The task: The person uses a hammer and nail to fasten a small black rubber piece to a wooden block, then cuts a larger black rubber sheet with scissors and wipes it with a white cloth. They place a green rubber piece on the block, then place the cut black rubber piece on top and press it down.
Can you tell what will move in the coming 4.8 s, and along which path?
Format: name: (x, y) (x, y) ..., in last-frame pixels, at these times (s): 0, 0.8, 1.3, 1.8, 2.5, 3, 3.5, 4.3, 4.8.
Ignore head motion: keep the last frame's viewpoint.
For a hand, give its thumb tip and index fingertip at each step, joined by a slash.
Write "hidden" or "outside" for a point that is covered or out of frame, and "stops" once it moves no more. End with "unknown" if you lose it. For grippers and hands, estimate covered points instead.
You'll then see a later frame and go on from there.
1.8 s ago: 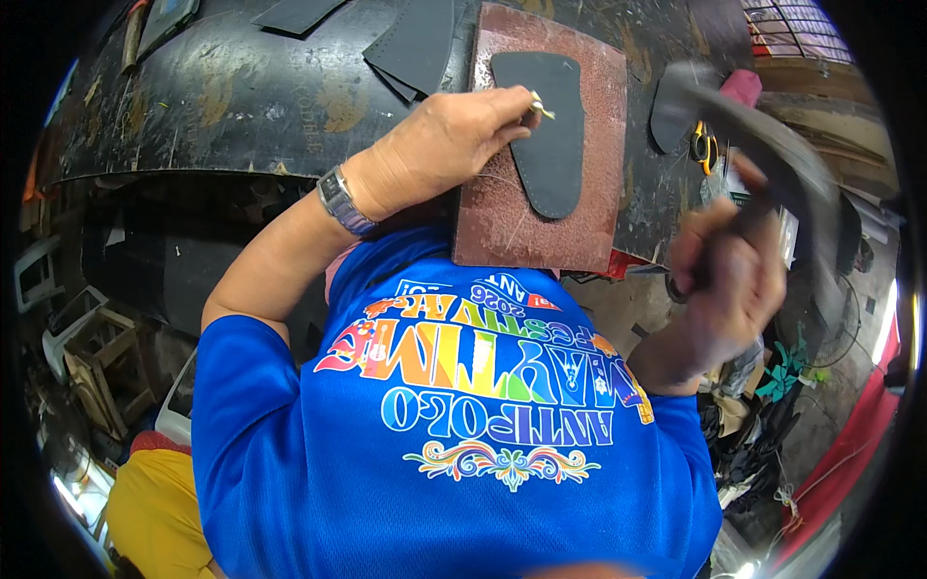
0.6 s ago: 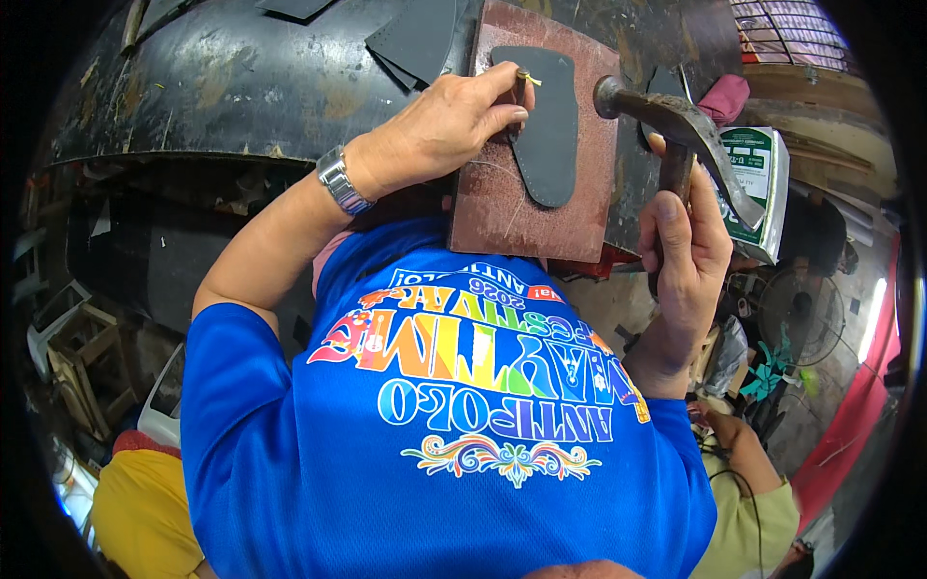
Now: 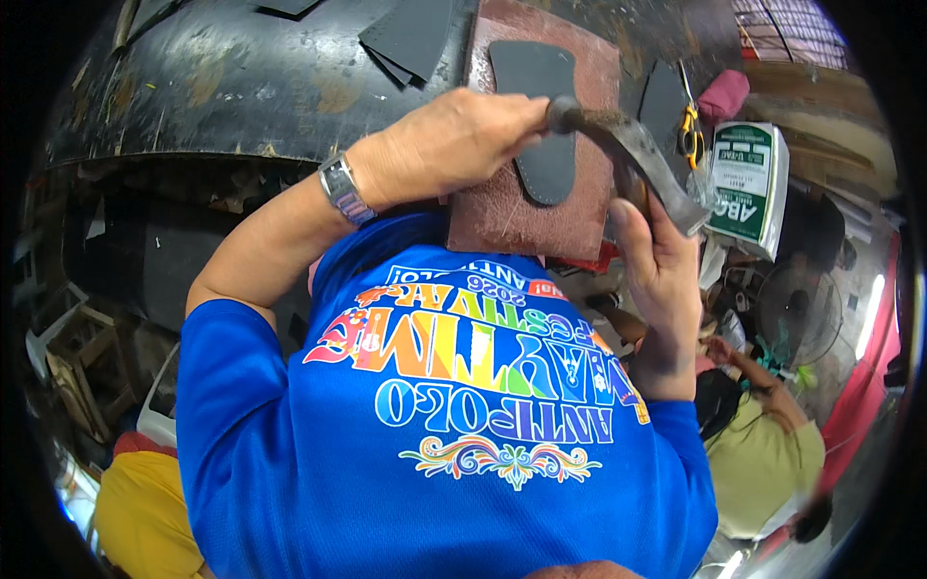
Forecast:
hammer with wooden handle: (627, 159) (666, 164) (689, 171) (638, 177) (833, 320) (700, 195) (668, 197) (812, 363) (599, 216)
metal hole punch with yellow tie: (545, 123) (560, 136) (532, 109) (543, 119) (560, 134) (535, 116) (568, 152) (567, 162) (527, 120)
left hand: (530, 130)/(533, 115) (533, 148)/(545, 129) (526, 135)/(532, 119) (539, 152)/(545, 134) (540, 155)/(547, 138) (530, 134)/(531, 126) (538, 170)/(546, 156) (539, 181)/(551, 164) (531, 137)/(534, 127)
right hand: (642, 210)/(648, 160) (671, 235)/(677, 156) (679, 215)/(677, 169) (627, 232)/(639, 178) (790, 350)/(800, 240) (685, 238)/(680, 189) (646, 288)/(674, 210) (774, 381)/(796, 265) (579, 250)/(591, 211)

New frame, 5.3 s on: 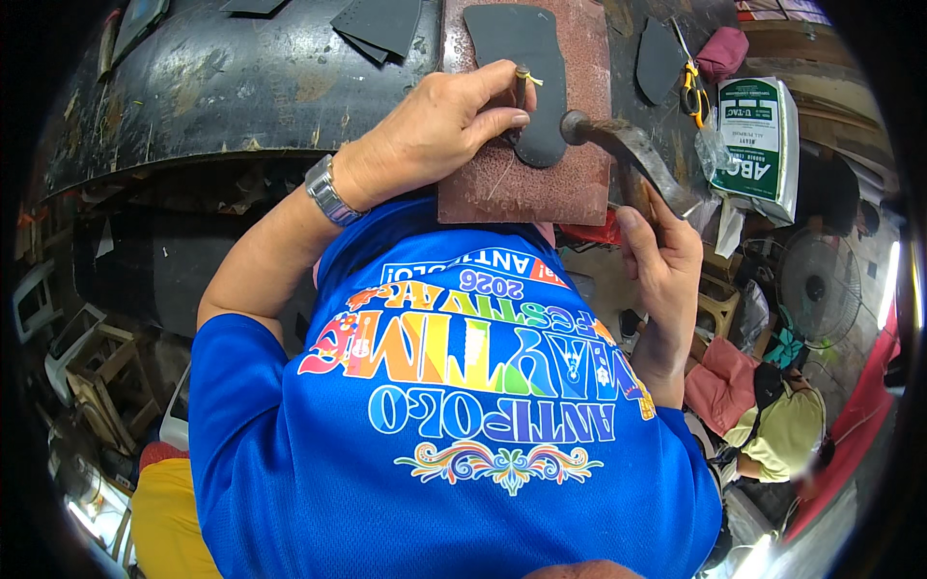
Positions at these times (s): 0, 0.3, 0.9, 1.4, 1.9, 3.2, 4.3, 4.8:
hammer with wooden handle: (632, 159) (640, 153) (692, 168) (608, 182) (694, 173) (827, 324) (764, 209) (669, 188)
metal hole punch with yellow tie: (520, 91) (529, 99) (531, 92) (529, 97) (547, 113) (565, 130) (552, 113) (572, 136)
left hand: (518, 117)/(521, 103) (523, 126)/(526, 110) (530, 124)/(531, 109) (525, 124)/(525, 113) (535, 140)/(540, 123) (536, 153)/(546, 138) (541, 142)/(542, 128) (542, 157)/(555, 138)
right hand: (620, 212)/(625, 169) (628, 208)/(637, 161) (662, 233)/(673, 178) (604, 223)/(609, 185) (690, 247)/(693, 183) (757, 295)/(730, 196) (721, 280)/(720, 200) (663, 246)/(674, 196)

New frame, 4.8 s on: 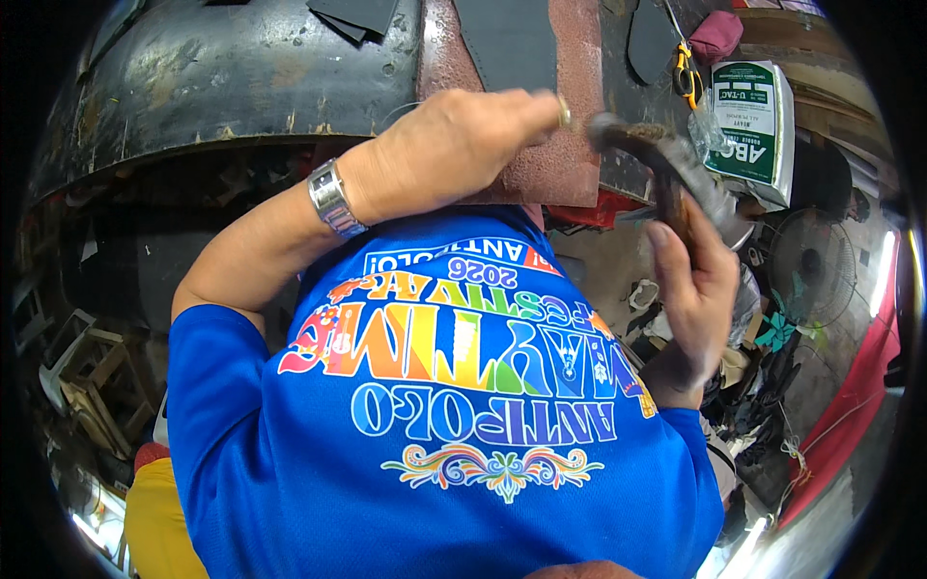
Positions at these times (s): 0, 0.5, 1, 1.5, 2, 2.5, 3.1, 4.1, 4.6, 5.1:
hammer with wooden handle: (666, 166) (686, 161) (658, 171) (682, 162) (678, 153) (628, 96) (643, 81) (655, 94) (839, 181) (663, 80)
metal hole punch with yellow tie: (562, 111) (542, 92) (565, 117) (551, 93) (543, 75) (451, 23) (405, 58) (544, 9) (581, 26) (543, 12)
black tongue-shaped rubber piece: (516, 62) (516, 62) (516, 62) (516, 62) (516, 62) (516, 62) (517, 53) (527, 80) stops
left hand: (530, 134)/(544, 114) (533, 123)/(530, 106) (540, 131)/(547, 115) (538, 124)/(539, 108) (539, 104)/(544, 94) (453, 27)/(459, 15) (410, 62)/(411, 45) (545, 26)/(548, 15) (559, 42)/(568, 28) (545, 25)/(545, 18)
right hand: (660, 227)/(671, 175) (673, 218)/(680, 170) (661, 240)/(662, 196) (670, 221)/(680, 176) (668, 211)/(678, 169) (625, 116)/(655, 87) (532, 23)/outside (650, 140)/(653, 118) (769, 180)/(774, 125) (648, 130)/(659, 94)

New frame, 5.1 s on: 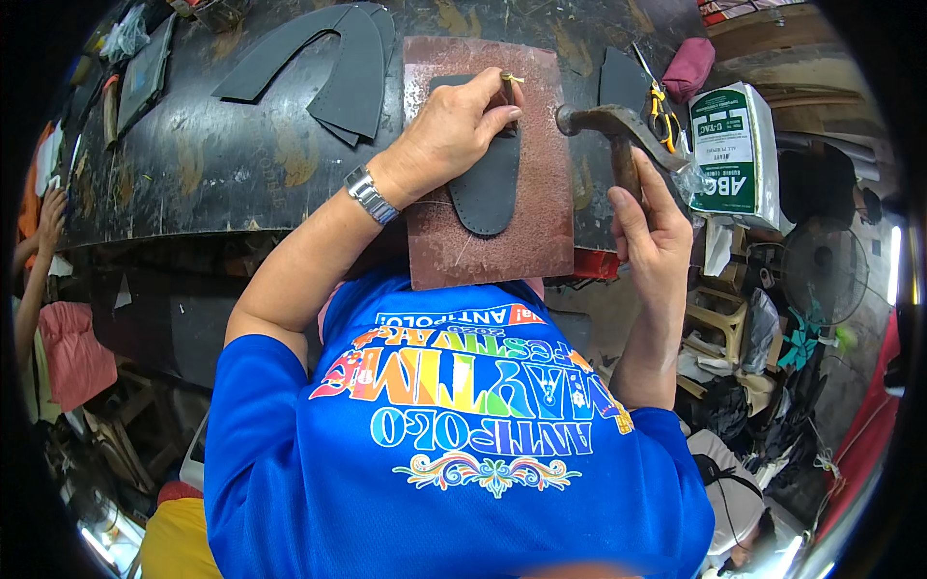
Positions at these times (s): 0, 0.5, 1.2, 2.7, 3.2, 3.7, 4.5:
hammer with wooden handle: (621, 142) (694, 143) (719, 160) (623, 165) (681, 155) (669, 164) (774, 205)
metal hole punch with yellow tie: (508, 96) (546, 112) (533, 107) (514, 110) (528, 118) (515, 111) (538, 132)
left hand: (511, 108)/(512, 100) (528, 129)/(530, 115) (522, 131)/(521, 114) (522, 131)/(510, 118) (523, 142)/(519, 125) (521, 135)/(514, 125) (525, 157)/(529, 137)
right hand: (612, 194)/(621, 156) (655, 207)/(649, 165) (681, 228)/(694, 177) (612, 223)/(618, 189) (667, 228)/(676, 179) (644, 226)/(657, 176) (739, 269)/(756, 188)

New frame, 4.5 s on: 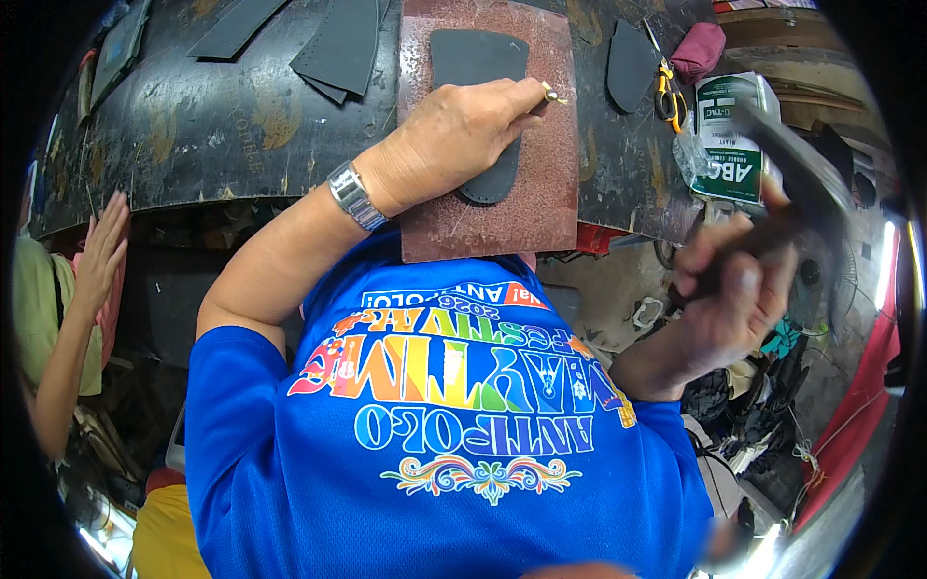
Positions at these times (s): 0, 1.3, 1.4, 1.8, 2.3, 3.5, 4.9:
hammer with wooden handle: (797, 203) (630, 151) (636, 150) (634, 154) (646, 152) (829, 331) (645, 178)
metal hole punch with yellow tie: (546, 97) (521, 93) (528, 96) (546, 105) (526, 101) (550, 117) (526, 103)
left hand: (531, 122)/(536, 102) (516, 114)/(518, 98) (519, 119)/(521, 101) (525, 121)/(526, 105) (517, 122)/(519, 105) (522, 140)/(535, 123) (526, 136)/(521, 118)
right hand: (762, 264)/(777, 182) (620, 210)/(627, 172) (628, 209)/(636, 176) (637, 216)/(648, 174) (637, 213)/(652, 168) (774, 316)/(744, 251) (638, 242)/(656, 191)

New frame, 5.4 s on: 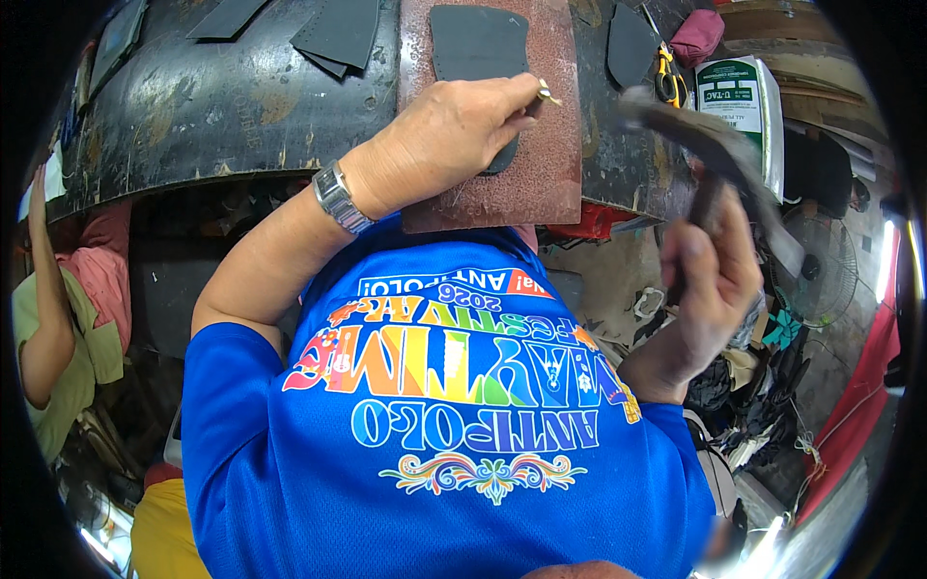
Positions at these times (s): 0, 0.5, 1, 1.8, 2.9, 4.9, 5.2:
hammer with wooden handle: (713, 162) (691, 162) (741, 177) (706, 177) (581, 54) (609, 120) (598, 113)
metal hole punch with yellow tie: (539, 97) (518, 88) (544, 110) (532, 109) (483, 38) (479, 49) (482, 51)
black tongue-shaped rubber piece: (481, 61) (481, 61) (481, 61) (481, 61) (454, 4) (448, 12) (448, 12)
left hand: (524, 120)/(528, 101) (518, 109)/(514, 93) (528, 132)/(534, 114) (519, 129)/(524, 111) (485, 56)/(488, 45) (480, 68)/(484, 60) (483, 72)/(489, 61)
right hand: (701, 236)/(706, 177) (659, 224)/(671, 178) (719, 246)/(724, 187) (679, 241)/(693, 193) (572, 107)/(565, 76) (605, 172)/(613, 129) (598, 169)/(607, 126)

